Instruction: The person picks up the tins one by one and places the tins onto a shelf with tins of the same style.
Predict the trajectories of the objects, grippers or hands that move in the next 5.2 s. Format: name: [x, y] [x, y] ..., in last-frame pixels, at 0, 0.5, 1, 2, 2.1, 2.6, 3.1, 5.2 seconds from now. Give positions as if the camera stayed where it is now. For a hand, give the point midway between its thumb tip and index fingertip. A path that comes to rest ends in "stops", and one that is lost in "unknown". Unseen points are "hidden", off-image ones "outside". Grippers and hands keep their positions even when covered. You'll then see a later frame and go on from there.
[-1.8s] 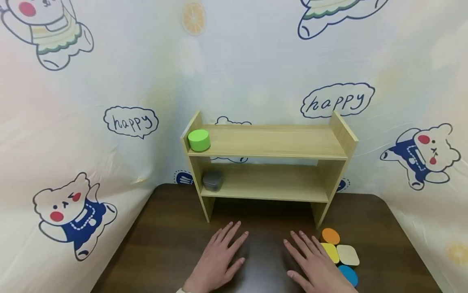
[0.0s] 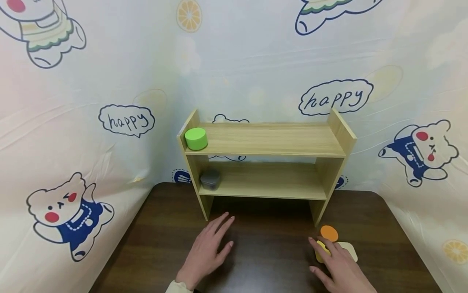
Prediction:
left hand: [227, 230] [223, 227] [216, 223] [194, 210] [193, 208] [189, 199] [189, 193] [192, 186]
right hand: [303, 254] [310, 257] [315, 264] [324, 274] stops

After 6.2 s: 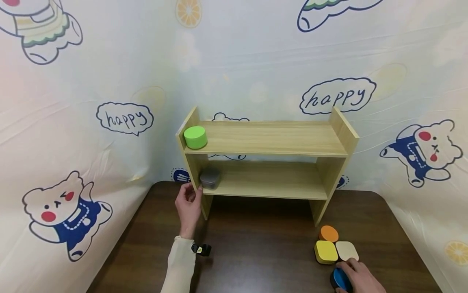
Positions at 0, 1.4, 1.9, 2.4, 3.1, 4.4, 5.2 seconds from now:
round blue tin: [341, 280] [335, 272] [331, 264] [325, 260] [321, 257] [317, 248] [311, 231]
right hand: [328, 281] [320, 272] [318, 265] [313, 262] [309, 259] [303, 248] [298, 231]

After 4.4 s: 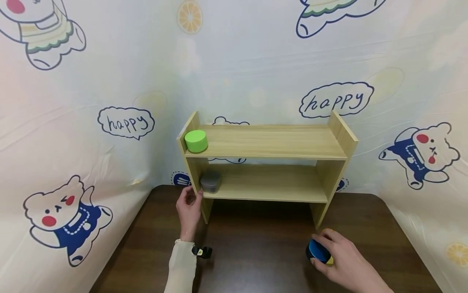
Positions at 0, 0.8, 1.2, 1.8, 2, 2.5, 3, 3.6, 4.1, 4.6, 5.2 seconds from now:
round blue tin: [318, 251] [312, 234] [308, 227] [301, 216] [298, 214] [290, 204] [283, 190] [279, 171] [274, 157] [266, 140] [261, 142]
right hand: [304, 251] [299, 234] [295, 226] [285, 218] [283, 215] [274, 206] [269, 191] [265, 172] [261, 158] [253, 141] [251, 140]

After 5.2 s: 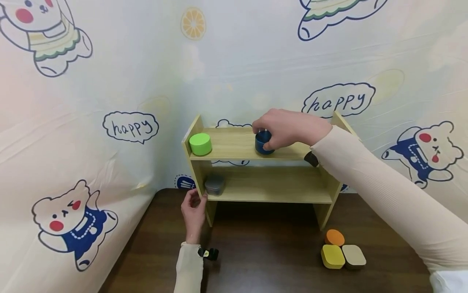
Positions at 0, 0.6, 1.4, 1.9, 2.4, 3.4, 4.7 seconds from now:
right hand: [255, 142] [252, 143] [262, 139] [275, 144] [289, 161] [306, 191] [324, 222]

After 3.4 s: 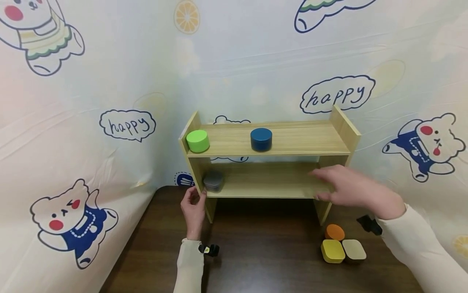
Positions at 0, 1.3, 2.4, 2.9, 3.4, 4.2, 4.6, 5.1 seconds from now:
right hand: [305, 187] [323, 218] [324, 233] [326, 235] [326, 239] stops

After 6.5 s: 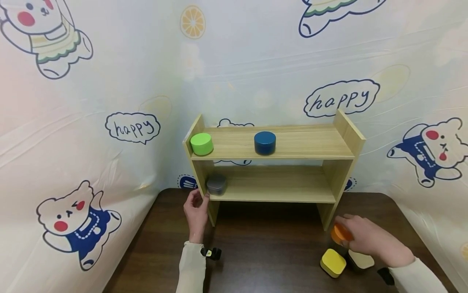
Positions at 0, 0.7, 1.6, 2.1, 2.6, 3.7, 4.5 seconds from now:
round orange tin: [341, 234] [341, 231] [337, 227] [336, 223] [338, 218] [336, 208] [334, 199]
right hand: [332, 236] [331, 233] [325, 228] [324, 224] [324, 220] [321, 208] [321, 199]

